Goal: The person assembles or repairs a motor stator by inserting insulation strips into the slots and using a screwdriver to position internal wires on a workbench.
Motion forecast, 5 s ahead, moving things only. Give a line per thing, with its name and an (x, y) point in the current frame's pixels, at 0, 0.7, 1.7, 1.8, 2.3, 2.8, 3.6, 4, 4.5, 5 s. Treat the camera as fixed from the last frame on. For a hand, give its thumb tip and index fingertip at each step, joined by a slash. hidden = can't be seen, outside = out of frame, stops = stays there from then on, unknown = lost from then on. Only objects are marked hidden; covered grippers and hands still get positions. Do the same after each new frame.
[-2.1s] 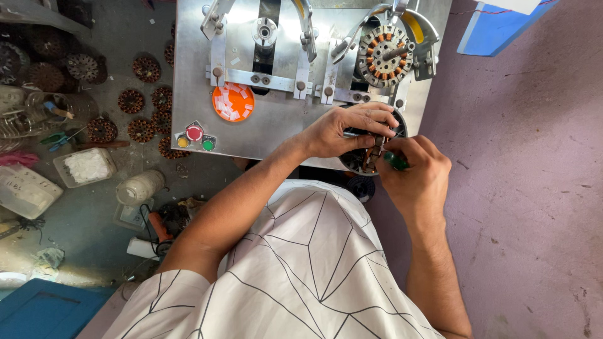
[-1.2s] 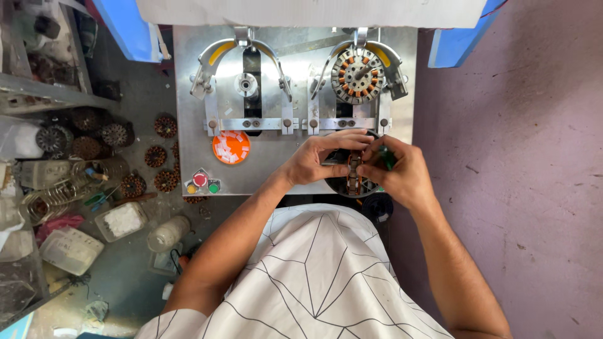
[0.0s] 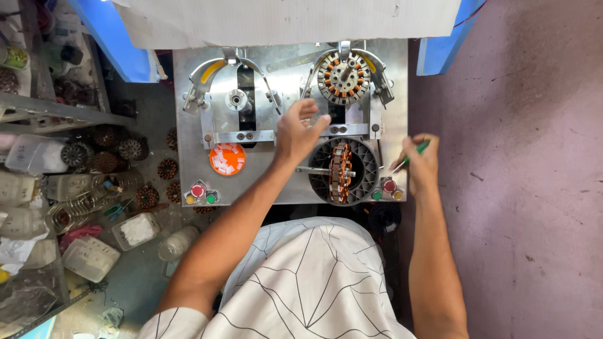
green-handled screwdriver: (411, 155) hidden hidden hidden (418, 183) (378, 197) (380, 166) (348, 166) (359, 183) (340, 196)
copper-wound stator with shaft: (340, 172) (340, 172) (341, 172) (340, 172) (338, 172) (342, 176) (334, 181) (327, 186) (328, 172) (328, 172)
left hand: (329, 117)/(313, 100) (358, 100)/(312, 67) (351, 212)/(349, 139) (350, 211)/(347, 139) (343, 210)/(346, 145) (334, 174)/(351, 156) (330, 174)/(343, 162) (324, 175)/(331, 155) (220, 160)/(213, 156) (224, 156)/(221, 155)
right hand: (405, 143)/(414, 139) (363, 26)/(355, 32) (380, 184)/(390, 176) (375, 191)/(388, 175) (414, 177)/(431, 154) (361, 185)/(396, 197) (364, 166)/(395, 161) (336, 169)/(354, 152) (341, 180)/(372, 177) (324, 190)/(356, 185)

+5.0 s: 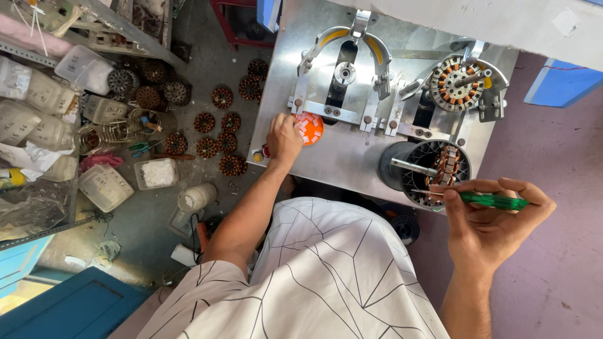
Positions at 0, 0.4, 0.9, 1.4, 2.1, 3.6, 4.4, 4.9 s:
green-handled screwdriver: (473, 198) (464, 196) (419, 205) (463, 206) (476, 212) (481, 183) (505, 197) (486, 212)
small white insulation strip: hidden hidden (406, 180) (438, 181) (452, 184) hidden hidden hidden
left hand: (298, 125)/(296, 123) (295, 124)/(293, 119) (406, 173)/(405, 164) (430, 186)/(433, 180) (435, 177)/(456, 156) (435, 205)/(462, 160) (433, 210)/(462, 138) (434, 203)/(460, 147)
right hand: (451, 187)/(501, 192) (444, 188)/(490, 188) (416, 178)/(401, 177) (446, 188)/(451, 180) (455, 188)/(462, 183) (446, 186)/(452, 179) (485, 188)/(551, 196) (464, 197)/(518, 215)

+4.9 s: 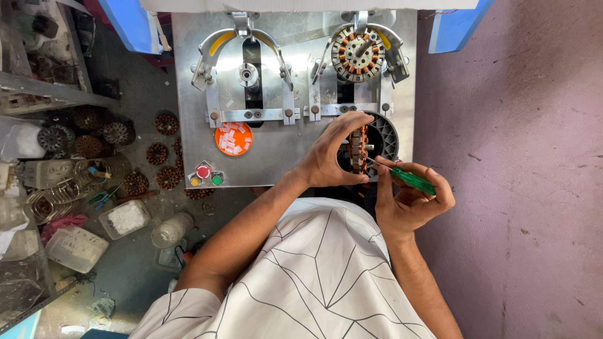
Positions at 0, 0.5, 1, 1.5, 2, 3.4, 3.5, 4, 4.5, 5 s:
green-handled screwdriver: (402, 176) (391, 144) (397, 122) (312, 228) (328, 243) (389, 168) (386, 168) (371, 174) (382, 152) (394, 147)
copper-wound stator with shaft: (357, 149) (354, 158) (344, 165) (350, 156) (350, 156) (351, 156) (350, 153) (353, 159) (356, 163) (357, 164)
left hand: (366, 178)/(368, 120) (350, 154)/(365, 137) (355, 154)/(367, 140) (247, 142)/(239, 136) (244, 143)/(240, 141) (348, 149)/(351, 130) (344, 150)/(354, 121) (349, 164)/(360, 144) (351, 155)/(362, 141) (350, 169)/(365, 143)
right hand: (384, 167)/(424, 172) (378, 149)/(404, 133) (381, 134)/(411, 106) (307, 240)/(316, 212) (317, 263)/(326, 228) (371, 154)/(375, 146) (369, 156)/(369, 150) (362, 158)/(363, 154) (365, 157)/(362, 147) (365, 156)/(366, 150)

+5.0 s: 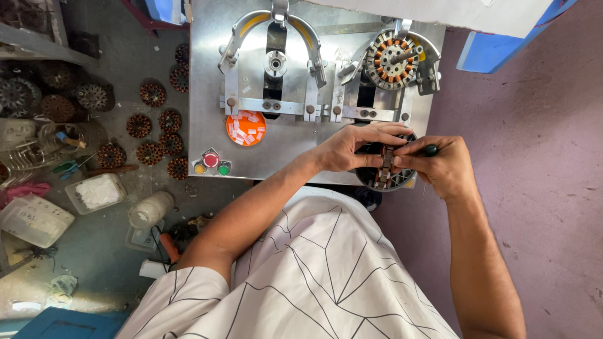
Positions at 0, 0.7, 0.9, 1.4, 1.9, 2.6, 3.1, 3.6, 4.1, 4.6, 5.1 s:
green-handled screwdriver: (429, 153) (456, 174) (454, 184) (438, 201) (438, 169) (452, 169) (457, 178) (419, 195) (420, 194) (421, 192) (445, 190)
copper-wound stator with shaft: (386, 164) (396, 162) (407, 165) (413, 159) (411, 159) (408, 166) (420, 152) stops
small white insulation strip: hidden hidden hidden hidden hidden hidden hidden (342, 149) (397, 177) (389, 177) (424, 164)
left hand: (383, 169)/(403, 146) (390, 192)/(418, 121) (395, 190)/(431, 135) (394, 165)/(417, 148) (393, 165)/(412, 147) (403, 155)/(417, 142) (262, 131)/(259, 128) (335, 148)/(341, 144) (393, 175)/(393, 172) (382, 173)/(381, 170) (318, 141)/(313, 135)
right hand: (398, 157)/(399, 152) (475, 172)/(485, 169) (438, 177)/(484, 180) (422, 184)/(452, 213) (419, 164)/(454, 176) (426, 163)/(453, 170) (437, 172)/(481, 180) (398, 179)/(397, 166) (403, 178)/(406, 174) (401, 178)/(402, 173) (423, 165)/(430, 157)

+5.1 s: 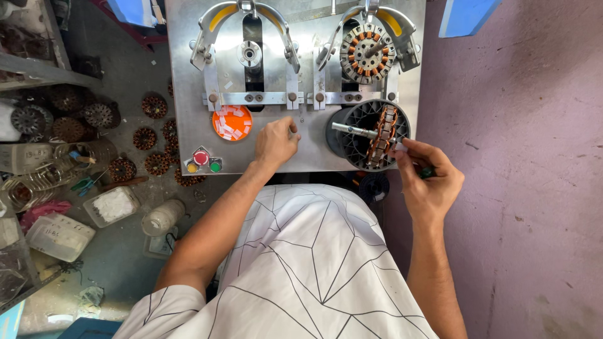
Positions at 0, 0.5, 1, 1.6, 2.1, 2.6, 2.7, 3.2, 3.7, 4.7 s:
green-handled screwdriver: (425, 172) (410, 176) (406, 164) (422, 151) (437, 160) (434, 172) (431, 176) (417, 177) (422, 142) (477, 157)
copper-wound stator with shaft: (383, 136) (379, 145) (376, 146) (377, 147) (378, 146) (384, 135) (385, 139) (383, 141) (382, 139) (388, 132)
small white insulation strip: (400, 147) (391, 146) (385, 145) hidden hidden hidden hidden hidden hidden hidden
left hand: (300, 135)/(294, 130) (382, 147)/(400, 129) (379, 143)/(395, 133) (374, 154)/(394, 133) (372, 179)/(400, 110) (378, 163)/(404, 115) (375, 149)/(402, 119) (377, 145)/(394, 128) (376, 139)/(393, 123) (283, 157)/(277, 150)
right hand: (399, 148)/(405, 139) (393, 147)/(397, 148) (390, 150)/(391, 143) (389, 148)/(394, 142) (435, 153)/(458, 137) (413, 158)/(457, 169) (411, 160)/(456, 174) (402, 161)/(433, 185) (407, 142)/(441, 140) (452, 146)/(500, 159)

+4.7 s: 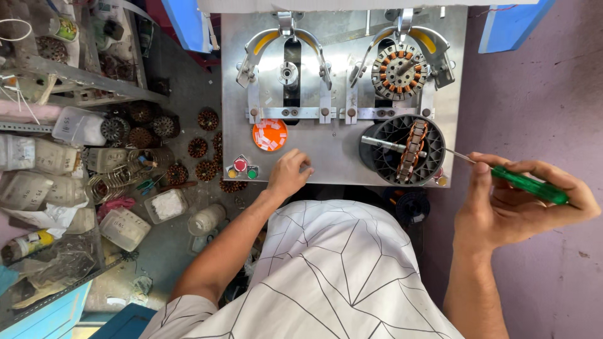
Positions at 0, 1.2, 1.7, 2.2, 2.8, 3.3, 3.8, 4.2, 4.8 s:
green-handled screwdriver: (511, 177) (444, 196) (447, 191) (437, 183) (453, 165) (453, 164) (450, 114) (443, 106) (431, 125)
copper-wound stator with shaft: (412, 151) (412, 151) (417, 162) (414, 163) (413, 163) (404, 165) (323, 140) (308, 144) hidden
small white insulation strip: hidden (419, 178) (428, 166) (423, 163) hidden hidden hidden hidden hidden
left hand: (315, 170)/(309, 163) (405, 178)/(406, 169) (415, 171)/(434, 153) (415, 163)/(433, 151) (403, 187)/(431, 149) (396, 204)/(424, 131) (320, 162)/(332, 119) (315, 147)/(321, 126) (343, 22)/(350, 28)
right hand: (483, 165)/(536, 180) (423, 181)/(431, 174) (430, 170)/(437, 166) (426, 169)/(427, 165) (422, 167)/(427, 160) (434, 159)/(443, 143) (437, 117)/(451, 98) (437, 105)/(446, 92) (413, 23)/(417, 15)

